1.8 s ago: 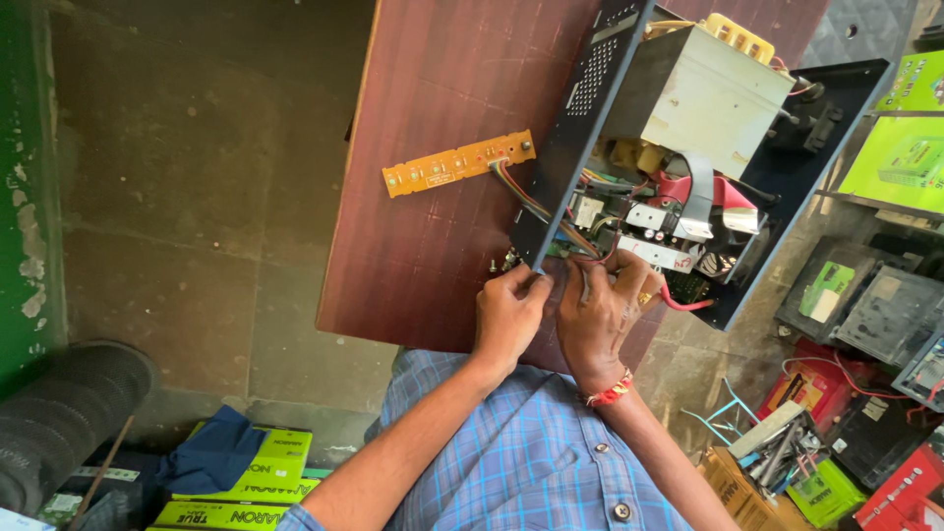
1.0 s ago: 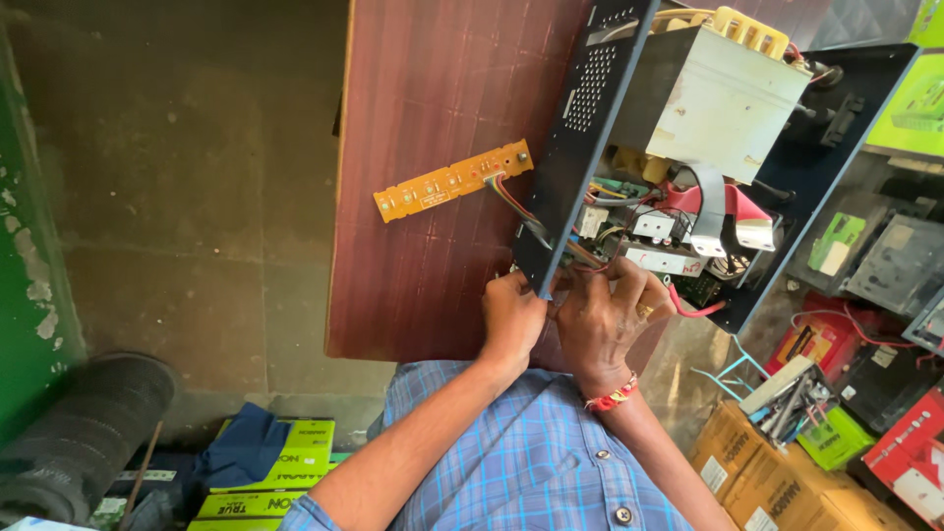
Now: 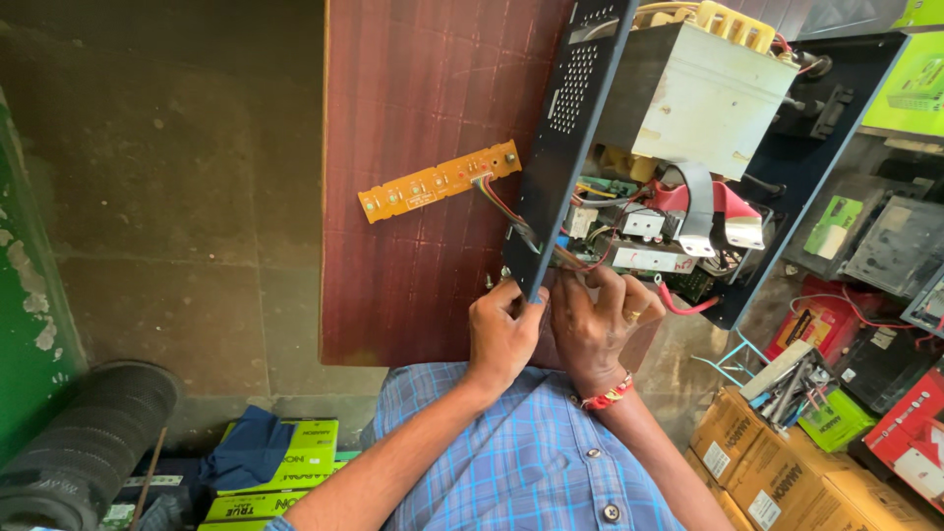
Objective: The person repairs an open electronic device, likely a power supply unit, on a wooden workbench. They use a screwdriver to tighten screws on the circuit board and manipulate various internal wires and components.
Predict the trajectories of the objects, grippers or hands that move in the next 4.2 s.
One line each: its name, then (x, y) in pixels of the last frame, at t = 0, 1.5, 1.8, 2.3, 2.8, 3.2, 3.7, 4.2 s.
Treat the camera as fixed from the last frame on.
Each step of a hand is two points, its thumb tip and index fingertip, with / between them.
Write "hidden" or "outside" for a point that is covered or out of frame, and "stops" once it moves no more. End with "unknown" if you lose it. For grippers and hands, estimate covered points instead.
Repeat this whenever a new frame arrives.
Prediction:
thin black wire with white connector: hidden hidden hidden (616, 263) (568, 227) (572, 224) (559, 217) (606, 285)
left hand: (541, 288)/(539, 290) (539, 298)/(545, 283) (575, 329)/(568, 295) (579, 306)/(545, 252) (578, 300)/(540, 237) (576, 282)/(548, 222) (576, 280)/(546, 215) (591, 311)/(589, 260)
right hand: (563, 281)/(565, 273) (566, 270)/(576, 258) (581, 293)/(590, 283) (611, 277)/(617, 262) (569, 240)/(568, 229) (571, 236)/(574, 217) (566, 224)/(566, 221) (626, 308)/(636, 296)

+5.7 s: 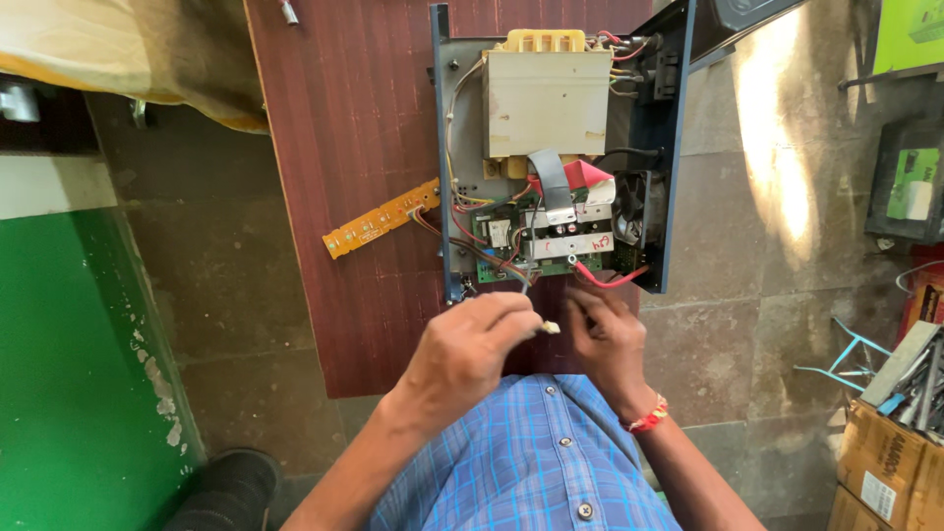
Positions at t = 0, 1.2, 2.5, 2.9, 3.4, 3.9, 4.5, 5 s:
thin black wire with white connector: (529, 280) (541, 272) (568, 272) (564, 269) (569, 265) (570, 265) (579, 252) (584, 241)
left hand: (519, 331)/(531, 318) (557, 320)/(568, 300) (546, 323)/(541, 302) (562, 278)/(570, 273) (578, 290)/(585, 292) (583, 291)/(585, 279) (570, 274)/(576, 273) (565, 265)/(574, 268)
right hand: (570, 302)/(570, 289) (591, 316)/(601, 307) (597, 294)/(596, 281) (586, 307)/(585, 292) (590, 299)/(586, 284) (593, 293)/(593, 290) (598, 281)/(597, 269) (602, 272)/(598, 258)

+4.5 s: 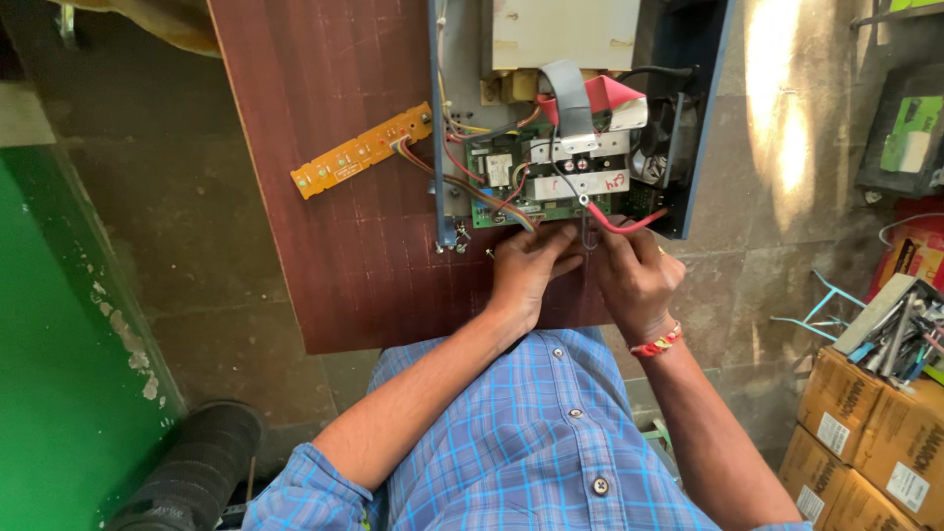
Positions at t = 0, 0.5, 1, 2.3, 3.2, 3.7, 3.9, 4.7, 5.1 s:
thin black wire with white connector: (580, 207) (582, 194) (584, 191) (581, 190) (569, 178) stops
left hand: (569, 231)/(574, 230) (564, 220)/(572, 224) (563, 219)/(574, 220) (567, 220)/(580, 222) (540, 298)/(530, 271) (426, 243)/(415, 223) (425, 229)/(415, 205) (383, 189)/(371, 168) (400, 190)/(388, 168)
right hand: (601, 239)/(602, 225) (606, 228)/(603, 212) (600, 223)/(603, 220) (603, 231)/(596, 213) (620, 189)/(594, 150) (604, 194)/(600, 149) (604, 190)/(603, 144) (602, 192)/(604, 140) (601, 183)/(604, 142)

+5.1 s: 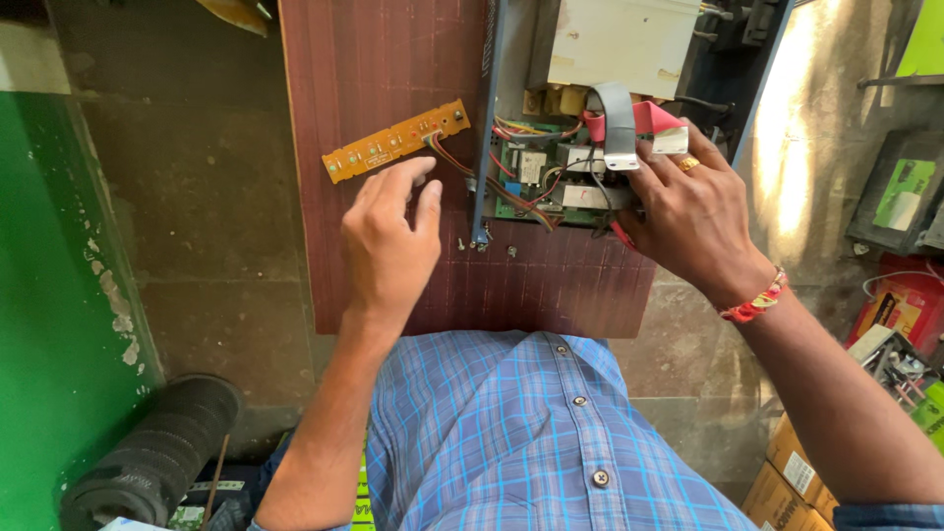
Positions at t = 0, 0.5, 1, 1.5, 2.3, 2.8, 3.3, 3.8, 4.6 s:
left hand: (436, 184)/(427, 161) (539, 229)/(534, 196) (432, 108)/(418, 83) outside (433, 255)/(425, 233) (458, 259)/(448, 232) (461, 254)/(455, 246) (543, 304)/(543, 304) (648, 280)/(644, 239)
right hand: (623, 201)/(632, 163) (640, 206)/(646, 146) (703, 62)/(717, 61) outside (534, 264)/(535, 247) (510, 264)/(517, 237) (519, 285)/(521, 264) (559, 322)/(550, 301) (686, 136)/(663, 108)

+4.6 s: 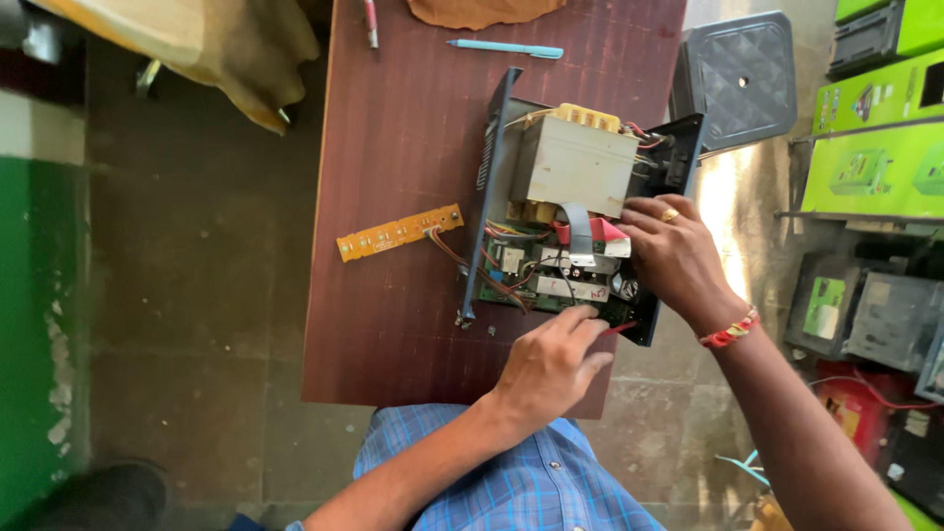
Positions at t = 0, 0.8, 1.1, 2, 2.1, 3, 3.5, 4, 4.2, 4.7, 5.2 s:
left hand: (606, 360)/(602, 326) (596, 361)/(593, 328) (582, 350)/(577, 329) (575, 339)/(575, 320) (575, 339)/(578, 320) (571, 336)/(565, 324) (571, 340)/(572, 322) (570, 336)/(566, 321) (566, 334)/(564, 319) stops
right hand: (630, 249)/(612, 228) (610, 242)/(614, 244) (620, 258)/(620, 243) (617, 253)/(614, 239) (612, 256)/(608, 239) (612, 251)/(610, 240) (600, 245)/(605, 239) (598, 249)/(604, 239) (594, 244)/(600, 236) (596, 247)/(598, 238) (607, 250)/(602, 240)

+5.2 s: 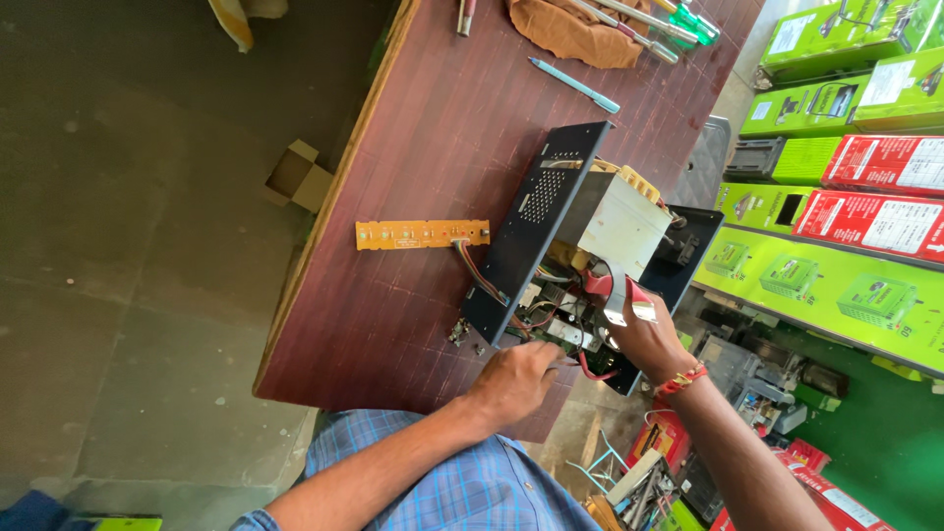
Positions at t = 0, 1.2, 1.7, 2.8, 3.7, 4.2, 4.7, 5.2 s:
left hand: (557, 373)/(556, 359) (554, 368)/(555, 356) (557, 368)/(555, 356) (578, 351)/(575, 349) (587, 303)/(575, 313) (579, 307)/(582, 320) (599, 317)/(585, 321) (589, 309)/(596, 322)

